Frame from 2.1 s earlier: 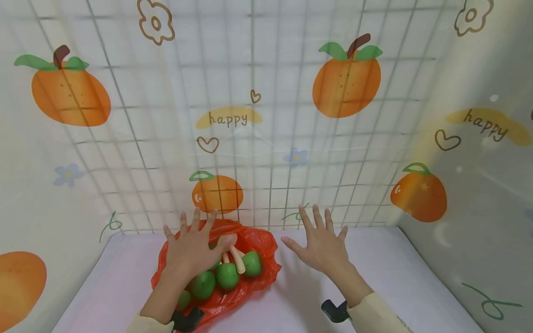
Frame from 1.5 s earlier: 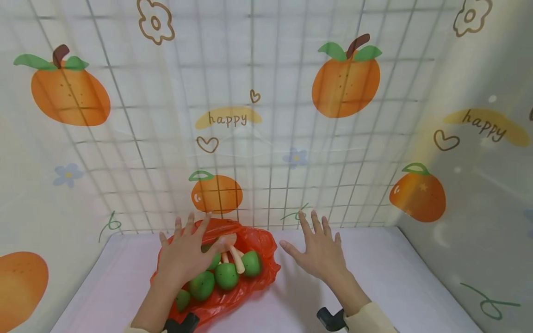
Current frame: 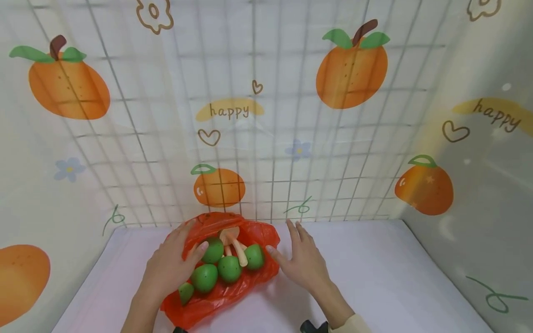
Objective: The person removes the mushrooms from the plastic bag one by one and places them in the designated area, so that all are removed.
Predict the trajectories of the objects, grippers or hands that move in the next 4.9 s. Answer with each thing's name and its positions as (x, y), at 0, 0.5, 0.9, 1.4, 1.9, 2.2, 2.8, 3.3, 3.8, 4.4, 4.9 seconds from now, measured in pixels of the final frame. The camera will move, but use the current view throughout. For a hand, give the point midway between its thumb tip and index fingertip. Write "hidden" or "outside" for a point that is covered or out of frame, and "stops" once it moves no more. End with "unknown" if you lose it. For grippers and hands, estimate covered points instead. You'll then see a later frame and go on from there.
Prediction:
left hand: (221, 227) (218, 230) (214, 235) (208, 248) (204, 248) stops
right hand: (295, 230) (290, 232) (288, 232) (288, 231) (278, 237) (272, 242) (262, 250) (260, 255) (259, 257) (259, 254) (262, 250)

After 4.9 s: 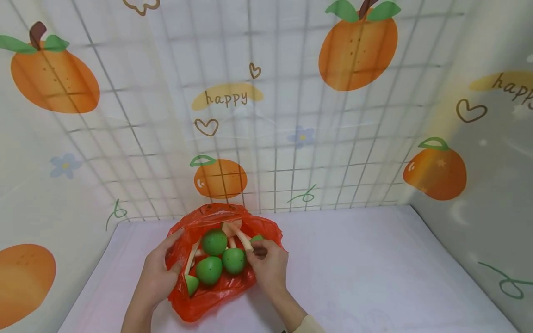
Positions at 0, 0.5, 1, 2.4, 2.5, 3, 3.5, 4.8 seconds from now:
green-capped toy mushroom with white stem: (239, 234) (240, 232) (242, 231) (247, 233) (247, 232) (265, 212) (289, 204) (308, 225)
right hand: (266, 243) (269, 239) (274, 237) (287, 231) (290, 229) (315, 215) (335, 210) (349, 225)

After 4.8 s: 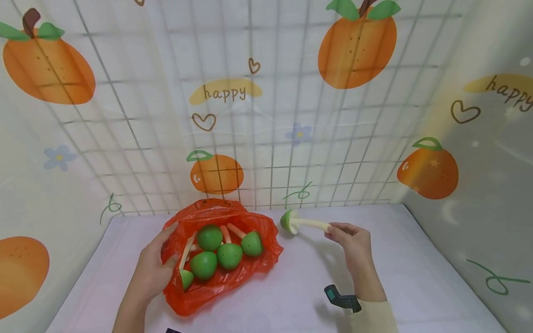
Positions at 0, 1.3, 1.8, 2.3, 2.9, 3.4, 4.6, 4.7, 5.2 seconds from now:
green-capped toy mushroom with white stem: (303, 222) (311, 230) (311, 231) (312, 230) (312, 230) (312, 230) (301, 227) stops
right hand: (343, 222) (351, 236) (352, 238) (352, 239) (352, 238) (353, 236) (329, 218) (325, 217) (300, 221)

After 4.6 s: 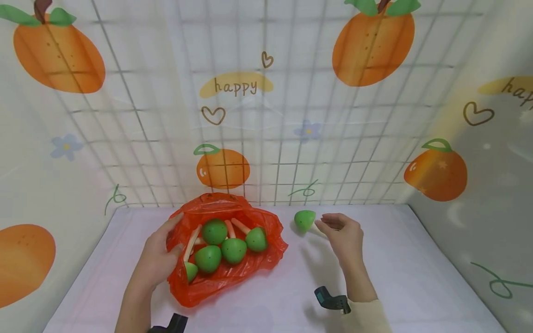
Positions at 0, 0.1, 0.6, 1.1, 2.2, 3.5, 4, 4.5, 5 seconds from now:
green-capped toy mushroom with white stem: (251, 234) (251, 234) (251, 234) (251, 234) (250, 233) (251, 233) (251, 231) (252, 228) (255, 222)
right hand: (334, 217) (331, 216) (306, 219) (280, 226) (280, 232) (278, 234) (278, 232) (280, 228) (285, 221)

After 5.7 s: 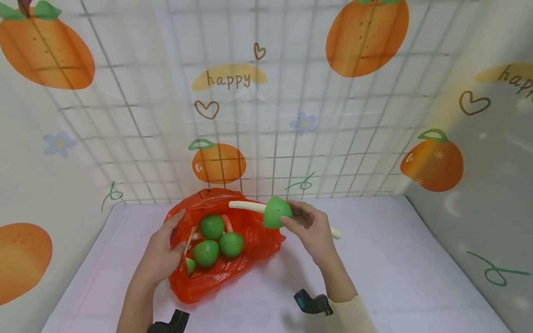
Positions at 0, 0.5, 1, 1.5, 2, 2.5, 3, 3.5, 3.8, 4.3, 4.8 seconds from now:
green-capped toy mushroom with white stem: (264, 209) (296, 197) (316, 196) (333, 198) (339, 203) (343, 210) (343, 216) (342, 222) stops
right hand: (299, 209) (329, 200) (349, 199) (364, 201) (370, 206) (373, 212) (373, 217) (371, 221) stops

